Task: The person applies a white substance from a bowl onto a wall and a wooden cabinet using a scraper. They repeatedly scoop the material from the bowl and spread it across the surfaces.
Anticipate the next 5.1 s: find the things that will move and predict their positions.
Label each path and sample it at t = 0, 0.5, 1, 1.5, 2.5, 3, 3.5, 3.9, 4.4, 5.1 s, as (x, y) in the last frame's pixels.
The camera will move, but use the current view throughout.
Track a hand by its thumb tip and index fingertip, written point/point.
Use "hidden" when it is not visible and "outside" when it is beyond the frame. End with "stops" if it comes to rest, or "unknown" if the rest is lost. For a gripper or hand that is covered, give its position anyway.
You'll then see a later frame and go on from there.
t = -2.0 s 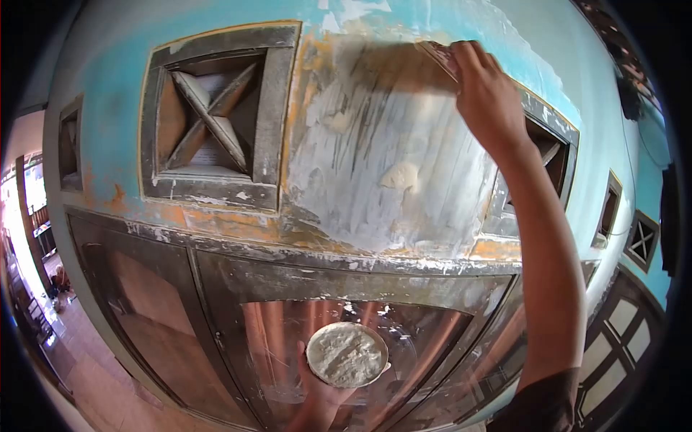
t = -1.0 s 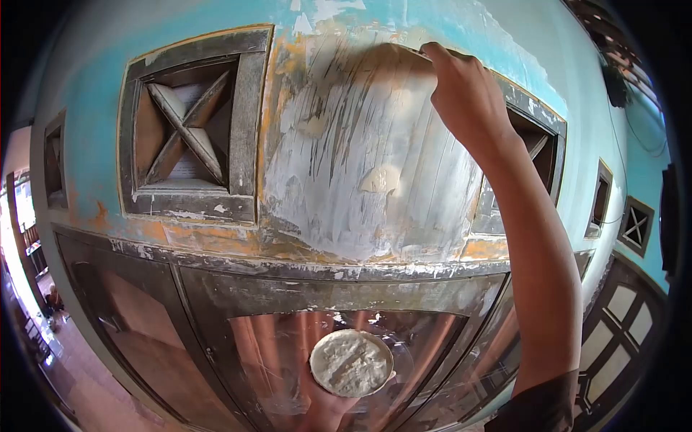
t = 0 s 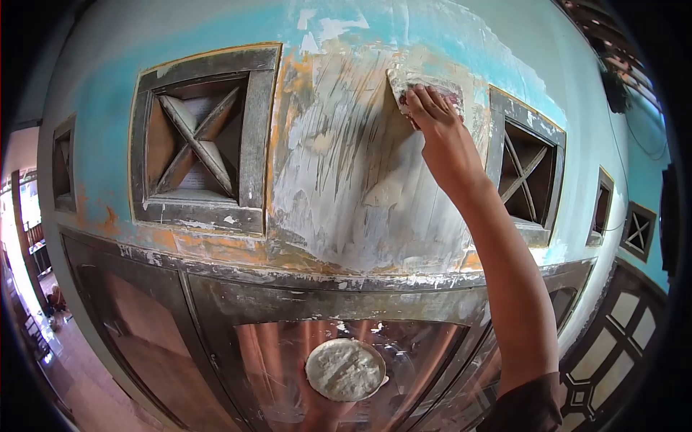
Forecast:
red flat putty scraper: (424, 94) (424, 98) (422, 94) (420, 108) (417, 99) (413, 122) (376, 206) (404, 119) (433, 83) (436, 123)
right hand: (427, 121)/(412, 93) (430, 120)/(416, 92) (438, 124)/(422, 91) (426, 133)/(411, 102) (427, 129)/(422, 85) (417, 152)/(405, 110) (376, 251)/(356, 212) (401, 157)/(384, 122) (443, 113)/(427, 80) (436, 156)/(424, 120)

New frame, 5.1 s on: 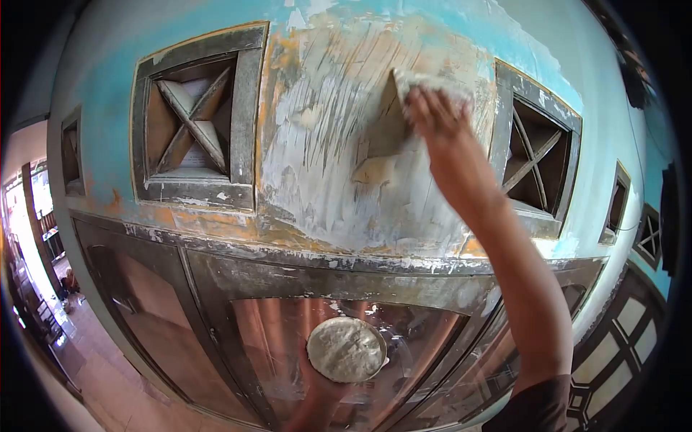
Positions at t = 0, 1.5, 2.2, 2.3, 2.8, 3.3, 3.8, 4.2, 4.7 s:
round bowl of white putty: (347, 349) (369, 351) (379, 357) (378, 360) (373, 367) (378, 370) (410, 378) (408, 372) hidden
red flat putty scraper: (431, 95) (476, 65) (448, 157) (447, 166) (434, 234) (447, 279) (459, 332) (450, 364) (430, 375)
left hand: (301, 340)/(339, 324) (327, 338)/(366, 325) (344, 339)/(380, 332) (337, 346)/(377, 336) (332, 354)/(368, 343) (331, 356)/(372, 344) (365, 362)/(406, 352) (368, 358)/(404, 347) unknown
right hand: (433, 131)/(417, 92) (485, 96)/(478, 60) (453, 199)/(429, 157) (441, 213)/(426, 173) (415, 281)/(413, 243) (460, 312)/(453, 284) (470, 346)/(471, 335) (472, 385)/(460, 367) (443, 395)/(431, 385)

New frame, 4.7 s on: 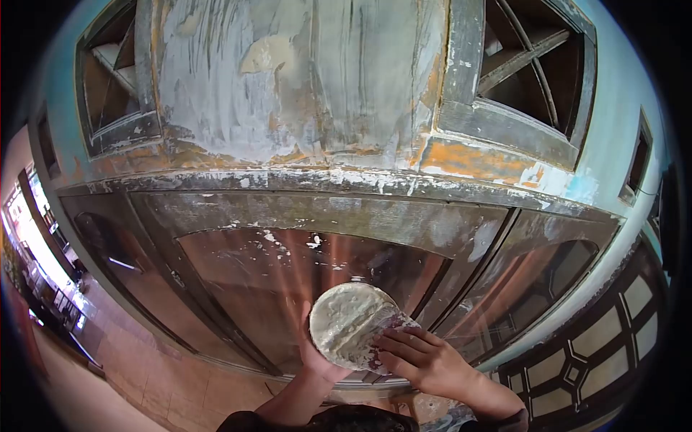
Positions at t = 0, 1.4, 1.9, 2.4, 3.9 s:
round bowl of white putty: hidden (344, 328) (345, 328) (350, 331) (222, 289)
red flat putty scraper: (383, 339) (374, 338) (374, 342) (407, 296) hidden
right hand: (398, 369)/(382, 354) (395, 364)/(373, 350) (400, 364)/(376, 351) (426, 310)/(424, 284) unknown

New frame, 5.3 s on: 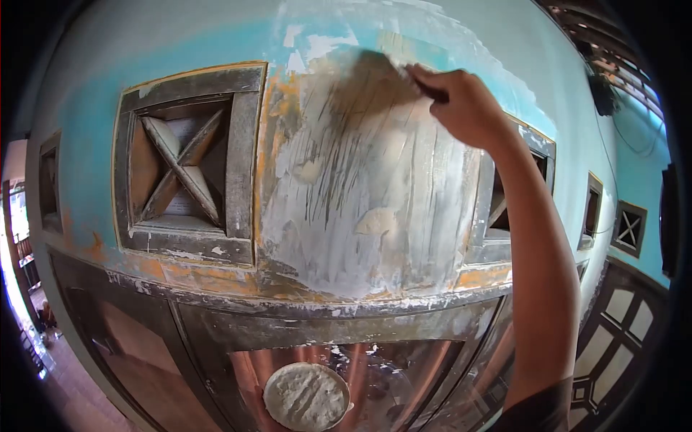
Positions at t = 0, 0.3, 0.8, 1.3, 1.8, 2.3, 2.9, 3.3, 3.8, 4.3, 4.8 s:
round bowl of white putty: (307, 396) (307, 402) (309, 399) (302, 404) (310, 406) (311, 405) (310, 404) (309, 402) (306, 408) (309, 409) (308, 414)
red flat putty scraper: (416, 79) (414, 43) (407, 110) (412, 66) (440, 125) (409, 223) (431, 208) (455, 159) (426, 298) (403, 267) (439, 92)
right hand: (441, 102)/(411, 69) (429, 60)/(405, 33) (426, 141)/(393, 109) (411, 96)/(393, 68) (454, 163)/(426, 120) (411, 266)/(394, 232) (434, 249)/(416, 215) (469, 208)/(455, 163) (438, 337)/(423, 301) (403, 309)/(388, 279) (450, 118)/(436, 87)

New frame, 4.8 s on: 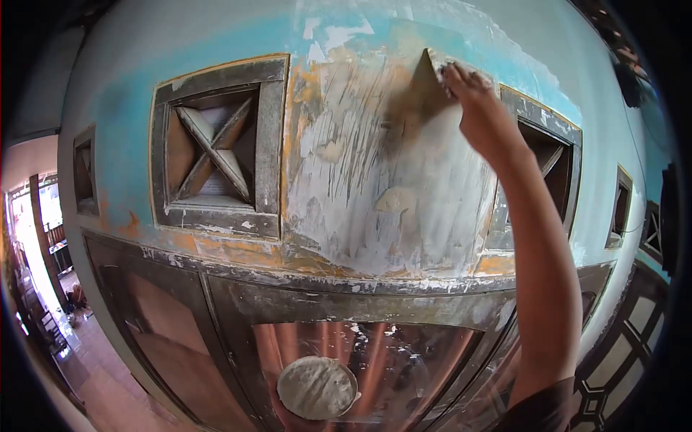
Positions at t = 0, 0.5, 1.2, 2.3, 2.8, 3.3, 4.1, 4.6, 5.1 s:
round bowl of white putty: (318, 388) (308, 387) (313, 388) (409, 401) (431, 402) (432, 402) (434, 389) (432, 386) (430, 383)
red flat putty scraper: (454, 75) (440, 198) (464, 205) (456, 363) (473, 371) (474, 378) (458, 394) (456, 392) (457, 386)
left hand: (271, 380)/(309, 363) (261, 380)/(296, 365) (266, 381)/(302, 365) (363, 387)/(404, 377) (388, 390)/(425, 379) (390, 391)/(425, 380) (397, 380)/(434, 367) unknown
right hand: (466, 100)/(450, 70) (449, 240)/(427, 198) (487, 246)/(459, 207) (467, 371)/(465, 369) (481, 379)/(480, 375) (486, 381)/(481, 376) (476, 409)/(463, 399) (472, 408)/(459, 397) (474, 400)/(460, 390)

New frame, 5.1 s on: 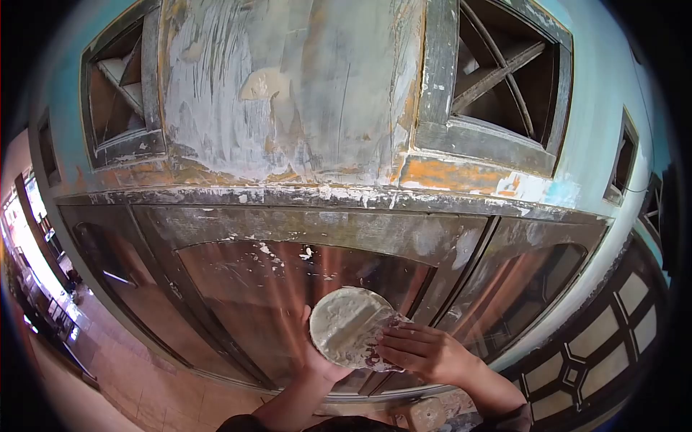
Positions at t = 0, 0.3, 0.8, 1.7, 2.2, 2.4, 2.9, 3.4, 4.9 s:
round bowl of white putty: (353, 327) (347, 327) (353, 334) (359, 327) (362, 324) (363, 324) (364, 327) (366, 331) (369, 334)
red flat putty scraper: (378, 340) (391, 338) (417, 290) (446, 187) (441, 191) (451, 189) (475, 185) (471, 219) (523, 218)
right hand: (403, 364)/(380, 347) (410, 355)/(393, 346) (436, 300)/(421, 286) (431, 225)/(439, 188) (421, 228)/(429, 192) unknown

